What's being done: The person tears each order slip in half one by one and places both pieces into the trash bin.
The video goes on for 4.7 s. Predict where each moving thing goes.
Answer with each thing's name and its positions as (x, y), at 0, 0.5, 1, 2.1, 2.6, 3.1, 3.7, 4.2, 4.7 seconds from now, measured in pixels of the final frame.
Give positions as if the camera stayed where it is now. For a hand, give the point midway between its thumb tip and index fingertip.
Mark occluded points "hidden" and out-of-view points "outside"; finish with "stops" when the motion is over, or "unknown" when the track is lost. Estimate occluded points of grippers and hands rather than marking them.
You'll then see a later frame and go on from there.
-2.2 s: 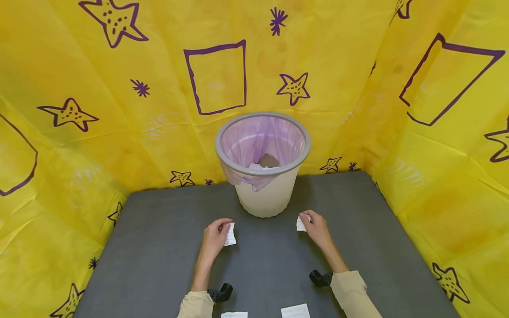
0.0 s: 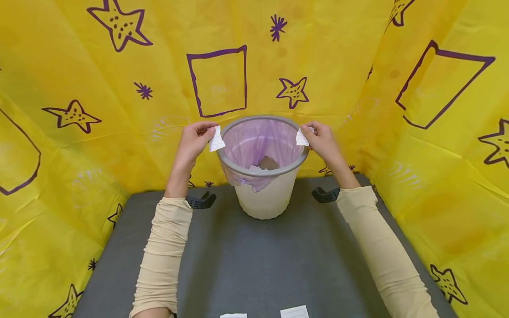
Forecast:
white lined order slip: (216, 140) (250, 140) hidden hidden hidden hidden hidden hidden hidden
white order slip half: (301, 138) (275, 140) hidden hidden hidden hidden hidden hidden hidden
left hand: (213, 126) (247, 126) (248, 123) (193, 150) (213, 187) (225, 209) unknown
right hand: (298, 128) (271, 128) (270, 125) (318, 149) (307, 183) (301, 204) (297, 212) (294, 215) (285, 224)

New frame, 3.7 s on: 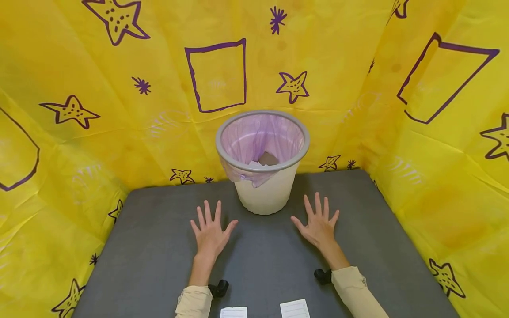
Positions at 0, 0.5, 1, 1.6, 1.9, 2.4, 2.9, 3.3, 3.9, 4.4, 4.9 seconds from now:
white lined order slip: (233, 313) (233, 313) (233, 313) (233, 313) (233, 313) (233, 313) (233, 313) (235, 314) (238, 315) (245, 260) (261, 229)
right hand: (297, 208) (294, 211) (285, 219) (268, 235) (261, 249) (248, 267) (238, 304) (240, 310) (241, 313) (245, 252) (261, 220)

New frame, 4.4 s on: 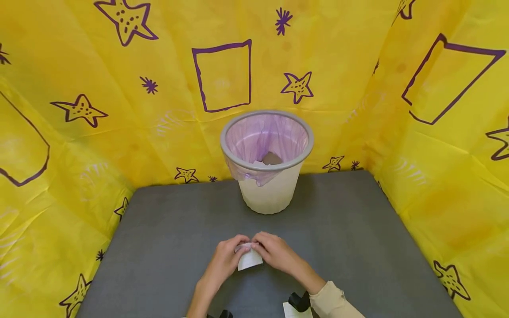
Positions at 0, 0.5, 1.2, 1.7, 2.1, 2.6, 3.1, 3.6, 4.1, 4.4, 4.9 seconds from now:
white lined order slip: (250, 257) (266, 227) (269, 219) (269, 216) (260, 213) (244, 220) (235, 221) (225, 205) (215, 184) (206, 164) (200, 143)
white order slip half: hidden hidden hidden hidden (275, 215) (289, 215) (299, 216) (311, 194) (316, 171) (326, 154) (330, 135)
left hand: (247, 249) (261, 218) (262, 212) (260, 207) (254, 208) (239, 208) (229, 211) (219, 196) (209, 174) (200, 153) (193, 132)
right hand: (249, 250) (265, 218) (267, 210) (270, 207) (274, 206) (288, 208) (298, 209) (310, 189) (317, 165) (325, 146) (329, 126)

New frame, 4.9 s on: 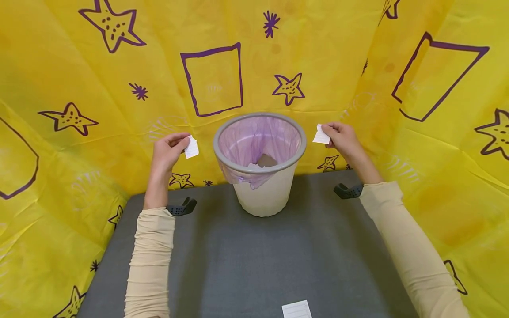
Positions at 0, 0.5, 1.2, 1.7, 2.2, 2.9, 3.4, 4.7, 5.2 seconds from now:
white lined order slip: (191, 148) (215, 140) (247, 138) hidden hidden hidden hidden hidden hidden
white order slip half: (321, 135) (298, 134) (271, 138) hidden hidden hidden hidden hidden hidden
left hand: (185, 136) (211, 127) (244, 124) (245, 122) (242, 124) (231, 124) (196, 151) unknown
right hand: (320, 127) (297, 124) (267, 127) (266, 124) (266, 127) (289, 125) (313, 149) (298, 194) (299, 200)

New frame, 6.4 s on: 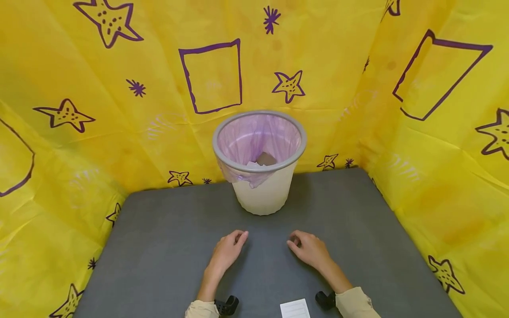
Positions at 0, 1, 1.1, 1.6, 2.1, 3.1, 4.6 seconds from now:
white lined order slip: (294, 309) (294, 309) (294, 309) (294, 309) (291, 311) (267, 235) (266, 221)
left hand: (244, 235) (275, 275) (277, 281) (282, 294) (281, 308) (262, 228) (255, 217)
right hand: (286, 243) (285, 277) (287, 286) (292, 304) (291, 306) (265, 229) (266, 208)

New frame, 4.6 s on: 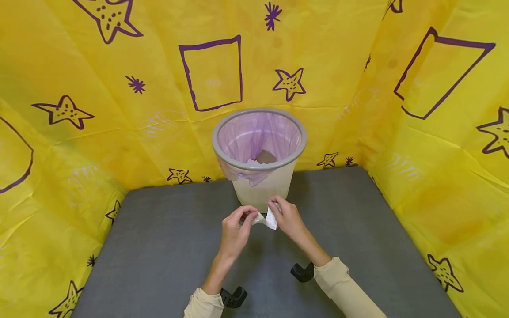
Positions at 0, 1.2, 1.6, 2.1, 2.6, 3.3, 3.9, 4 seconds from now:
white lined order slip: (266, 219) (236, 226) (226, 221) (221, 207) (206, 178) (189, 150) (234, 135) (236, 135)
white order slip half: hidden (293, 217) (298, 214) (301, 204) (310, 170) (320, 142) (284, 134) (282, 135)
left hand: (255, 215) (230, 214) (221, 211) (214, 196) (199, 167) (182, 137) (231, 122) (234, 121)
right hand: (266, 207) (289, 206) (293, 205) (298, 193) (307, 160) (318, 131) (280, 121) (277, 121)

